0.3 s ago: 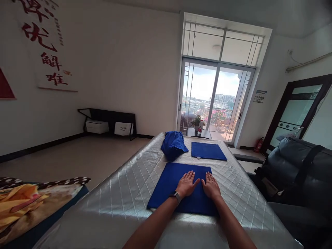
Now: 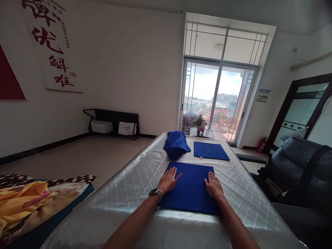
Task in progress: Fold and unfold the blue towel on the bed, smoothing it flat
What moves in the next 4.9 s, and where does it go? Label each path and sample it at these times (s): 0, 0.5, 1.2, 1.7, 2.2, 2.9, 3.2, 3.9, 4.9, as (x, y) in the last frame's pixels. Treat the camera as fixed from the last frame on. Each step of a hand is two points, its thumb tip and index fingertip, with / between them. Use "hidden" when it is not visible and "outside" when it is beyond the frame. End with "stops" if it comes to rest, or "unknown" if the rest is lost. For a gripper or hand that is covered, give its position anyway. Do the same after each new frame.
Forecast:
left hand: (181, 175)/(177, 169) (178, 175)/(173, 169) (177, 175)/(173, 169) (177, 173)/(172, 167) (212, 188)/(209, 180) (176, 185)/(170, 176) (175, 185)/(170, 176) (188, 187)/(183, 177) (173, 194)/(169, 183)
right hand: (205, 180)/(209, 173) (206, 179)/(210, 172) (206, 186)/(210, 178) (206, 186)/(210, 178) (208, 189)/(209, 179) (207, 187)/(209, 179) (207, 192)/(210, 183) (207, 194)/(210, 184) (207, 195)/(210, 185)

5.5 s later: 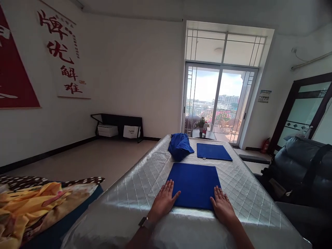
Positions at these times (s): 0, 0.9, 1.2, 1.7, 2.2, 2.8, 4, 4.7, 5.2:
left hand: (180, 193)/(174, 182) (209, 212)/(204, 198) (178, 206)/(173, 194) (173, 207)/(167, 195) (171, 207)/(167, 195) (178, 203)/(174, 190) (179, 183)/(174, 176) (179, 183)/(174, 175) (189, 179)/(184, 173)
right hand: (212, 199)/(214, 189) (213, 201)/(214, 190) (213, 200)/(215, 189) (213, 199)/(215, 189) (212, 194)/(214, 184) (211, 190)/(213, 182) (211, 190)/(214, 182) (210, 178)/(213, 172) unknown

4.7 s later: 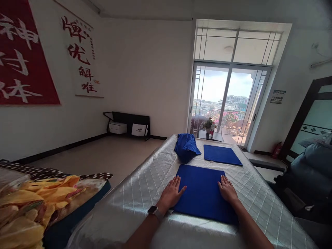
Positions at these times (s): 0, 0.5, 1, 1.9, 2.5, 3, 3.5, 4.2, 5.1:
left hand: (186, 187)/(181, 178) (197, 184)/(191, 176) (212, 180)/(208, 174) (190, 174)/(184, 169) (188, 173)/(181, 168) (228, 181)/(226, 174) (204, 172)/(198, 167) (193, 170)/(187, 165) (192, 169)/(187, 164)

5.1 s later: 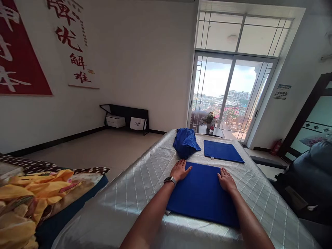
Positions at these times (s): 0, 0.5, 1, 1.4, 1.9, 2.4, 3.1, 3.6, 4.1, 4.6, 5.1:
blue towel: (202, 191) (202, 191) (202, 194) (203, 199) (203, 196) (204, 194) (204, 188) (208, 194) (238, 193) (228, 127) (223, 148)
left hand: (192, 167)/(186, 161) (189, 165)/(187, 158) (170, 215)/(169, 210) (174, 224)/(169, 212) (172, 219)/(171, 212) (168, 214)/(171, 212) (164, 200)/(168, 201) (157, 189)/(165, 192) (183, 156)/(188, 156) (210, 117)/(209, 117) (208, 155)/(209, 156)
right hand: (218, 174)/(221, 169) (219, 175)/(222, 169) (228, 200)/(222, 199) (238, 229)/(234, 226) (237, 234)/(233, 226) (236, 229)/(232, 226) (241, 214)/(236, 211) (261, 212)/(252, 204) (289, 177)/(278, 168) (253, 121)/(252, 122) (242, 160)/(240, 159)

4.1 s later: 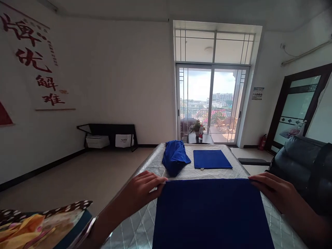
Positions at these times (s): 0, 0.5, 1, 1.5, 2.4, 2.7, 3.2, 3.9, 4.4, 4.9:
blue towel: (212, 216) (211, 137) (211, 156) (211, 157) stops
blue towel: (176, 156) (176, 156) (176, 156) (176, 156) (176, 156) (178, 156) (177, 156) (177, 153) (171, 160) (158, 207)
left hand: (162, 185)/(167, 183) (192, 131)/(192, 131) (197, 167)/(198, 167) (197, 168)/(198, 168) (196, 162)/(196, 161) (178, 160)/(177, 160) (175, 149)/(174, 151) (173, 139)/(172, 140) (190, 148)/(189, 152) (214, 200)/(212, 204)
right hand: (255, 187)/(247, 180) (232, 130)/(231, 130) (229, 165)/(228, 164) (229, 168)/(228, 167) (223, 168)/(222, 163) (223, 167)/(222, 162) (223, 167)/(222, 164) (224, 167)/(223, 163) (216, 168)/(211, 166) outside/(191, 236)

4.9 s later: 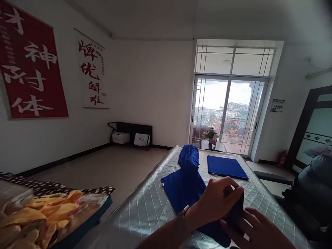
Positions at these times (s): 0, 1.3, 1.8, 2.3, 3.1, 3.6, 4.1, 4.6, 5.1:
blue towel: (191, 194) hidden hidden (212, 174) (208, 204) (209, 210) (206, 204) stops

